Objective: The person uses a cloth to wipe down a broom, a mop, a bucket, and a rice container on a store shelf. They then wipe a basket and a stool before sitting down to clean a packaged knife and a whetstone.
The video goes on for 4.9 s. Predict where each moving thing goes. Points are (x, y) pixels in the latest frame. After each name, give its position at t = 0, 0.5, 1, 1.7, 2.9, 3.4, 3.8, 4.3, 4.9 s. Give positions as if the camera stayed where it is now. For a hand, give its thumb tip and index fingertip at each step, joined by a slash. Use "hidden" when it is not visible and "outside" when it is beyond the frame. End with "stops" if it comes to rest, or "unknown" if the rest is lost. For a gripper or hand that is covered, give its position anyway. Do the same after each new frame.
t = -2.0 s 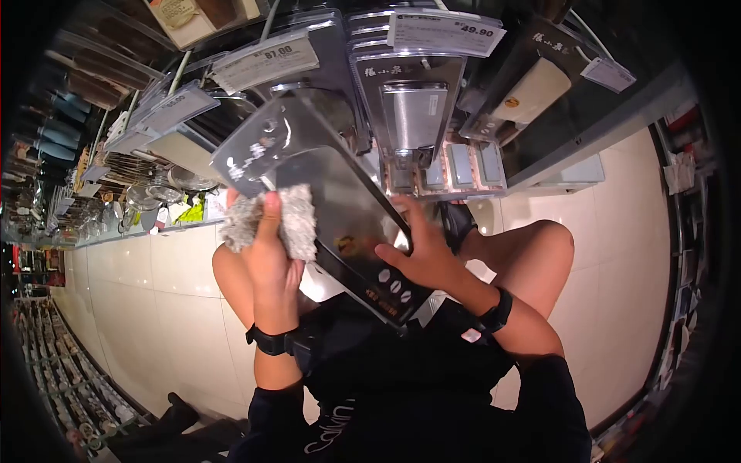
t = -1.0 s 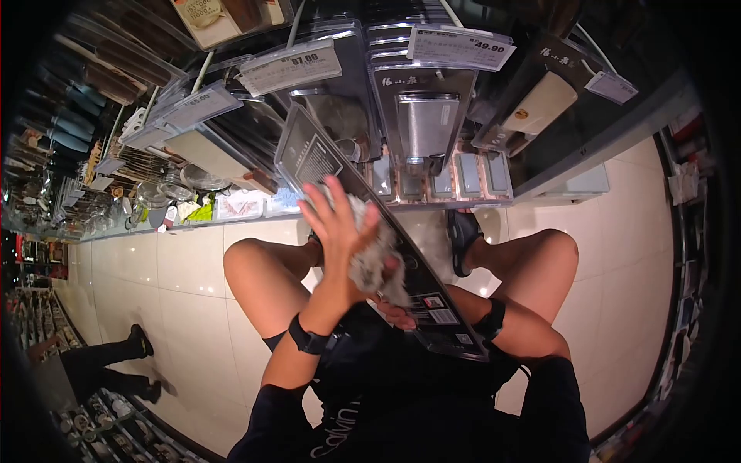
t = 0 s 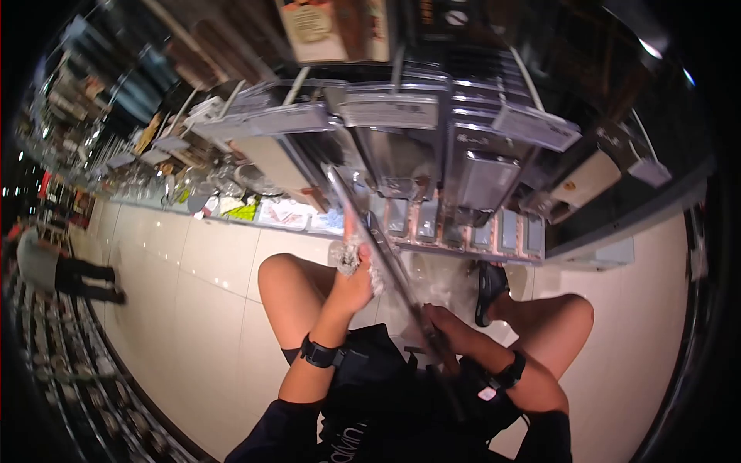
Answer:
packaged cleaver with black card: (388, 272) (386, 264) (469, 249) (554, 228) (578, 186) (579, 180) stops
gray-white cleaning cloth: (353, 259) (339, 271) (372, 239) (382, 247) (391, 248) (393, 250) (434, 259) (458, 247) (452, 242)
packaged knife with gray card: (399, 156) (399, 156) (399, 156) (399, 156) (399, 156) (399, 156) (399, 156) (404, 160) (397, 175)
left hand: (365, 261)/(359, 241) (371, 268)/(366, 249) (401, 248)/(396, 232) (409, 256)/(406, 245) (417, 252)/(408, 246) (415, 251)/(413, 250) (416, 268)/(422, 235) (392, 159)/(365, 147) (383, 176)/(378, 164)
right hand: (424, 309)/(418, 325) (436, 285)/(441, 293) (503, 229)/(488, 237) (598, 226)/(578, 229) (618, 188)/(606, 179) (498, 234)/(506, 223) (460, 271)/(444, 244) (480, 261)/(469, 232) (476, 258)/(463, 229)

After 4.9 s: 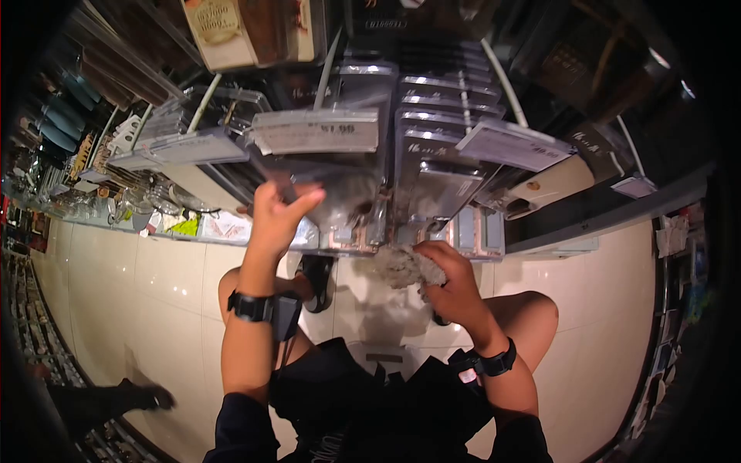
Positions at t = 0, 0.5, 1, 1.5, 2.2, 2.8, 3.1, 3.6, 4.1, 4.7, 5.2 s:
gray-white cleaning cloth: (405, 266) (416, 269) (438, 259) (382, 270) (410, 283) (375, 271) (420, 269) (412, 263) (412, 237) (406, 218) (410, 224)
packaged knife with gray card: (336, 194) (346, 280) (372, 264) (372, 260) (353, 248) (367, 246) (347, 254) (350, 242) (361, 209) (356, 194) (356, 190)
left hand: (320, 197)/(313, 182) (326, 304)/(324, 290) (359, 290)/(359, 283) (368, 296)/(370, 291) (348, 281)/(349, 271) (362, 286)/(358, 281) (340, 283)/(337, 276) (334, 251)/(332, 229) (323, 223)/(314, 196) (306, 210)/(299, 184) (322, 204)/(314, 174)
right hand: (433, 282)/(416, 252) (437, 274)/(429, 246) (450, 279)/(457, 243) (373, 301)/(359, 284) (408, 282)/(409, 270) (367, 284)/(358, 271) (420, 272)/(415, 255) (386, 275)/(402, 261) (391, 242)/(410, 232) (387, 229)/(406, 216) (390, 230)/(406, 220)

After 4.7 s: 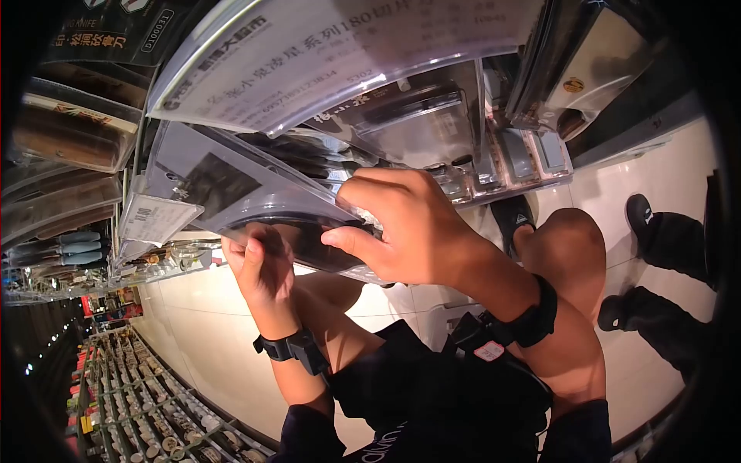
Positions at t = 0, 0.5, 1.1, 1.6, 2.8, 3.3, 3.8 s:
gray-white cleaning cloth: (361, 212) (369, 218) (364, 201) hidden (362, 311) (382, 312) (393, 307)
packaged knife with gray card: (278, 214) (269, 213) (292, 197) (269, 171) (278, 183) stops
left hand: (249, 247)/(241, 217) (252, 240)/(250, 199) (258, 217)/(255, 186) (255, 200)/(243, 179) (362, 303)/(369, 295) (372, 306)/(381, 295) (389, 301)/(396, 290)
right hand: (337, 237)/(362, 208) (339, 239)/(361, 215) (338, 214)/(365, 199) (333, 180)/(357, 162) (504, 228)/(510, 214) (510, 171)/(530, 156) (521, 160)/(540, 162)

